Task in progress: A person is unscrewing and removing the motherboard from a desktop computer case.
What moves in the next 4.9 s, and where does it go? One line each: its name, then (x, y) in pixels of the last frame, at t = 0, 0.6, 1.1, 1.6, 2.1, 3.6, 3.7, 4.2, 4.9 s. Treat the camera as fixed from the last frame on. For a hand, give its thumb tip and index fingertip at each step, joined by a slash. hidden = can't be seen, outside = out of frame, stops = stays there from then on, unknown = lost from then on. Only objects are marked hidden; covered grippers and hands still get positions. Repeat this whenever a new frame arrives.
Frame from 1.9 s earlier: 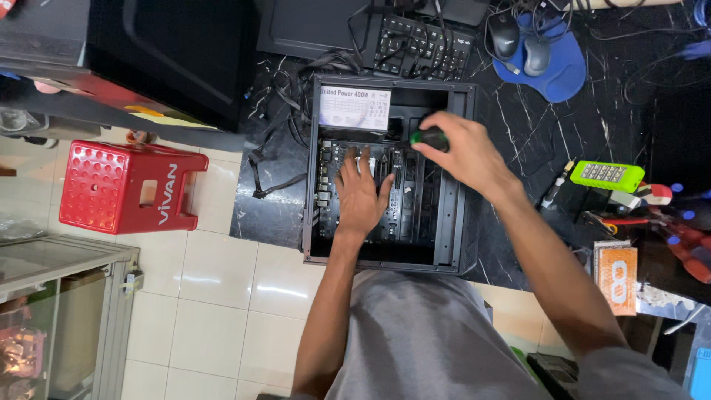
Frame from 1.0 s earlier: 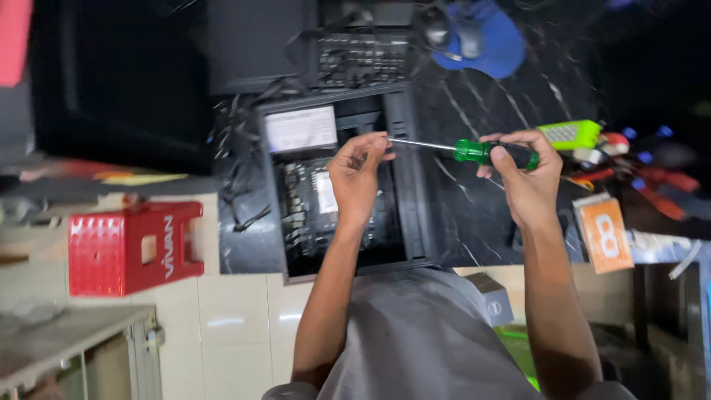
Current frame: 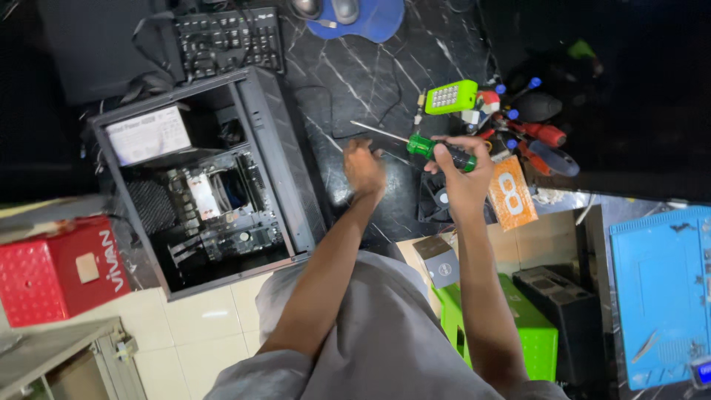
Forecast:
green-handled screwdriver: (420, 146) (213, 174) (117, 193) (118, 192) (124, 190) (119, 190) (117, 196) (129, 198) (130, 195)
left hand: (377, 155)/(374, 148) (165, 205)/(155, 198) (146, 232)/(119, 209) (151, 234)/(127, 208) (149, 235)/(124, 208) (150, 238)/(122, 210) (155, 234)/(127, 211) (169, 231)/(149, 219) (200, 226)/(176, 198)
right hand: (440, 152)/(452, 148) (230, 182)/(242, 147) (125, 199)/(124, 185) (121, 204)/(122, 186) (127, 200)/(125, 185) (98, 210)/(118, 173) (111, 202)/(118, 187) (144, 209)/(120, 194) (133, 207)/(121, 182)

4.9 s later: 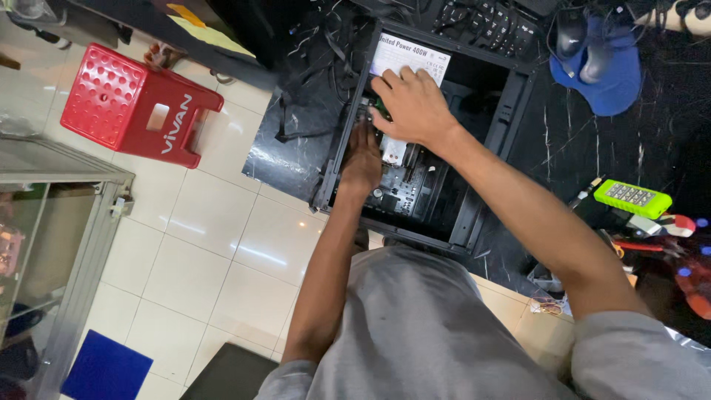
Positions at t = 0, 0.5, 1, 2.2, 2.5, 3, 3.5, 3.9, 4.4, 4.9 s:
green-handled screwdriver: (380, 104) (377, 103) (381, 104) (379, 105) (379, 106) (375, 102) (379, 102) (376, 100) (380, 104) (462, 114)
left hand: (371, 163)/(372, 127) (364, 170)/(369, 128) (362, 167)/(371, 130) (362, 172)/(372, 131) (369, 165)/(374, 141) (367, 171)/(373, 144) (377, 157)/(379, 148) (380, 150)/(367, 119) (378, 156)/(378, 137) (385, 154)/(385, 135)
right hand: (373, 116)/(381, 89) (379, 115)/(372, 103) (362, 111)/(382, 88) (369, 124)/(375, 89) (382, 119)/(380, 98) (372, 110)/(372, 100) (370, 114)/(378, 99) (373, 107)/(374, 102) (385, 117)/(379, 104) (484, 133)/(504, 115)

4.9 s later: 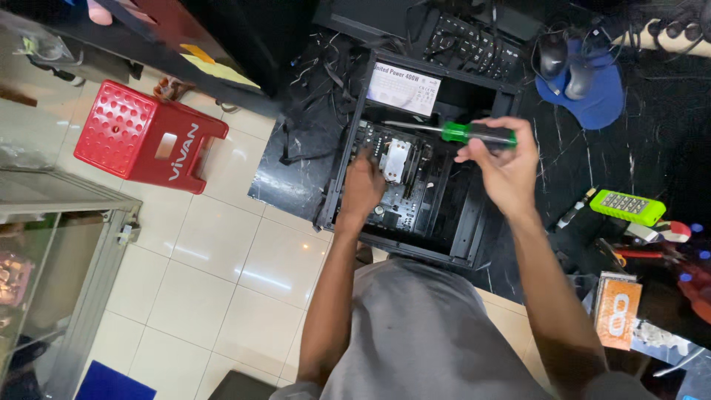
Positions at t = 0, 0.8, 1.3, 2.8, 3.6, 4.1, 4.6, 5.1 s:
green-handled screwdriver: (453, 132) (677, 282) (660, 266) (435, 197) (434, 199) (419, 210) (414, 198) (423, 202)
small metal screw: (383, 122) (598, 212) hidden hidden hidden hidden hidden hidden
left hand: (384, 172)/(383, 155) (590, 208)/(591, 206) (530, 215)/(532, 208) (376, 193)/(409, 147) (377, 194)/(410, 144) (374, 198)/(408, 146) (393, 212)/(404, 199) (389, 232)/(392, 216)
right hand: (474, 149)/(492, 131) (689, 312)/outside (668, 293)/(688, 291) (434, 205)/(440, 197) (434, 206)/(440, 197) (407, 221)/(413, 208) (416, 210)/(413, 202) (417, 205)/(426, 197)

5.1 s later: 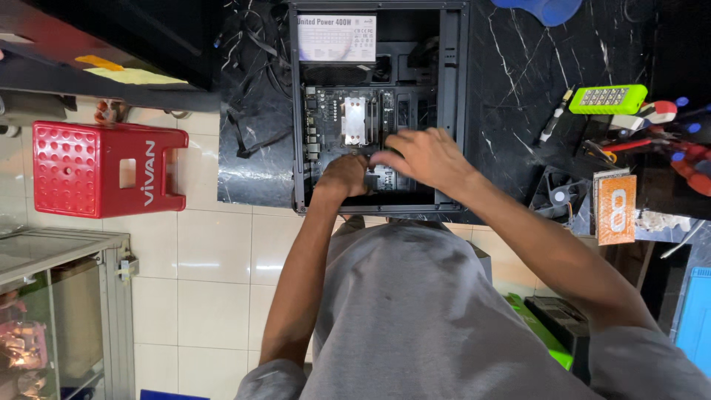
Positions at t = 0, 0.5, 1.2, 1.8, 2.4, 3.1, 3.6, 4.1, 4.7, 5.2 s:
green-handled screwdriver: (386, 159) (390, 169) (383, 157) (386, 161) (386, 162) (381, 157) (405, 160) (518, 137) (633, 163) (627, 155)
left hand: (367, 198)/(366, 180) (370, 196)/(369, 180) (367, 194)/(365, 179) (367, 191)/(364, 178) (367, 191)/(364, 177) (368, 186)/(367, 175) (371, 185)/(368, 171) (417, 126)/(423, 116) (542, 119)/(549, 121) (517, 131)/(506, 130)
right hand: (379, 164)/(388, 153) (393, 183)/(377, 162) (384, 162)/(393, 157) (385, 169)/(384, 163) (385, 175)/(383, 161) (387, 162)/(383, 157) (411, 178)/(406, 160) (547, 150)/(570, 139) (654, 182)/(667, 184) (646, 171)/(654, 172)

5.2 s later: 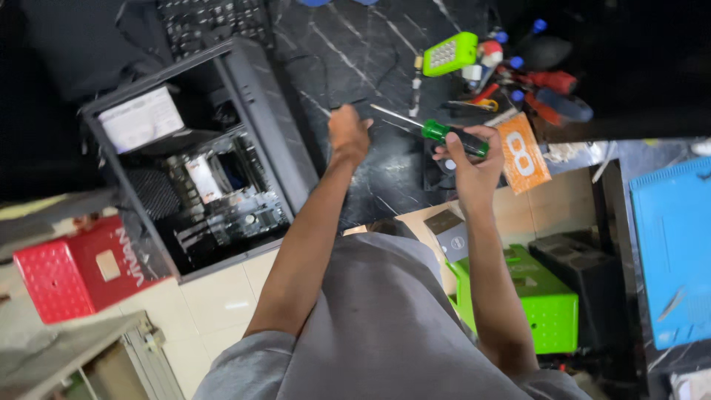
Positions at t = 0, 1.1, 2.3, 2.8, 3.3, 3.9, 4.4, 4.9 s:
green-handled screwdriver: (434, 131) (156, 239) (151, 252) (147, 252) (154, 254) (147, 256) (155, 246) (156, 241)
left hand: (368, 127)/(359, 129) (258, 220)/(227, 230) (249, 228)/(232, 233) (246, 231)/(235, 233) (243, 238)/(237, 235) (232, 248)/(234, 242) (258, 240)/(235, 229) (262, 252)/(238, 239)
right hand: (455, 142)/(467, 138) (163, 245)/(156, 235) (161, 261)/(152, 251) (147, 267)/(146, 243) (155, 266)/(153, 255) (142, 262)/(140, 253) (160, 264)/(146, 251) (154, 252)/(148, 246)

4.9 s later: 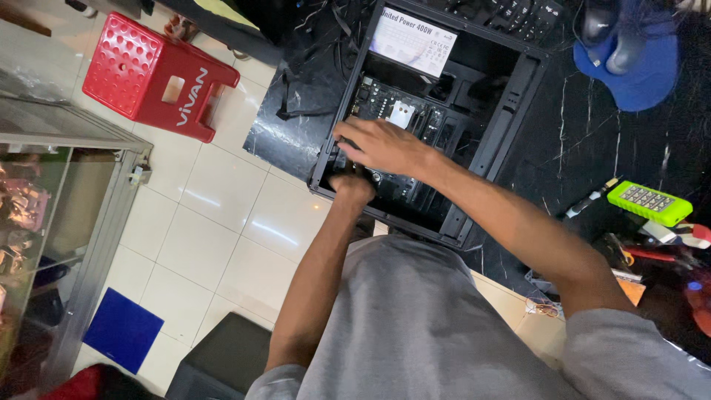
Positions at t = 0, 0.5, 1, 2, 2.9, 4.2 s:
green-handled screwdriver: (349, 144) (348, 143) (351, 153) (349, 145) (372, 156) (361, 160)
left hand: (360, 207)/(347, 179) (345, 222)/(331, 194) (345, 225)/(331, 194) (372, 202)/(354, 170) (373, 192)/(356, 161) (369, 189)/(356, 170)
right hand: (343, 152)/(336, 141) (336, 159)/(340, 139) (346, 166)/(341, 151) (336, 160)/(341, 141) (378, 170)/(380, 153) (365, 173)/(361, 159)

